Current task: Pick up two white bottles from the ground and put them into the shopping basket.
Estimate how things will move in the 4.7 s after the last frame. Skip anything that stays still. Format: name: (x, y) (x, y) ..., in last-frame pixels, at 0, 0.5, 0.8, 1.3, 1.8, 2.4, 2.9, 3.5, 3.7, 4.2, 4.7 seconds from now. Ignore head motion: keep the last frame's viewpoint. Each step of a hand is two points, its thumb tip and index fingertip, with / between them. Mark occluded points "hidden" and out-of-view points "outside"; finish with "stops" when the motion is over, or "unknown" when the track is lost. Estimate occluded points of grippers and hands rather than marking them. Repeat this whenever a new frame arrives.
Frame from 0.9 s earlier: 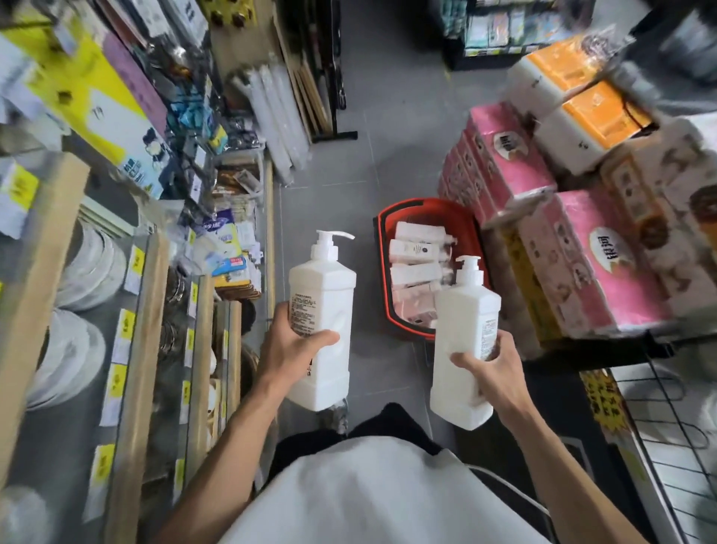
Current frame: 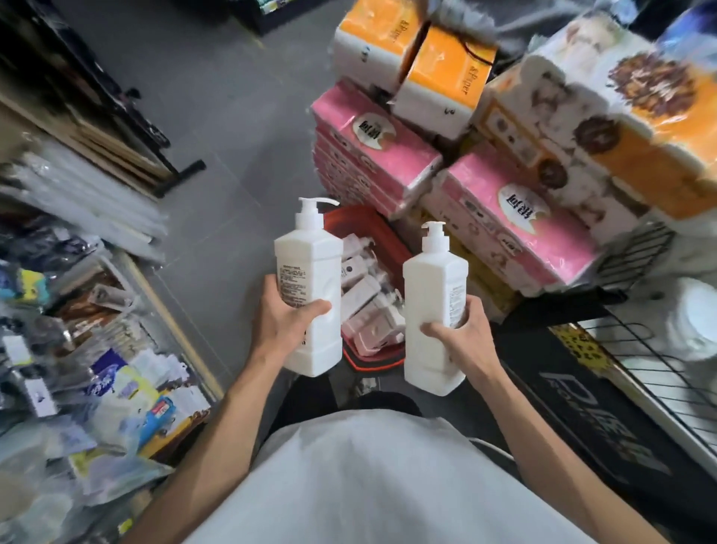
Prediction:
white pump bottle: (309, 294) (340, 214) (360, 214) (373, 234) (370, 242) (362, 241) (354, 248) (348, 252) (345, 255) (337, 258) (338, 260)
white pump bottle: (435, 315) (435, 284) (441, 295) (440, 299) (438, 296) (437, 267) (414, 269) (394, 267) (387, 268) (382, 269) (370, 272)
left hand: (330, 302)/(298, 278) (347, 229)/(335, 201) (367, 231)/(357, 205) (378, 250)/(370, 226) (374, 257)/(367, 234) (367, 253)/(360, 232) (357, 258)/(351, 240) (351, 260)/(345, 245) (350, 263)/(343, 249) (344, 264)/(333, 253) (339, 268)/(332, 251)
right hand: (423, 326)/(451, 301) (415, 285)/(456, 280) (421, 297)/(459, 297) (424, 297)/(453, 303) (424, 295)/(449, 300) (425, 272)/(450, 268) (405, 276)/(427, 267) (386, 271)/(406, 267) (380, 273)/(399, 268) (374, 268)/(392, 267) (367, 273)/(382, 274)

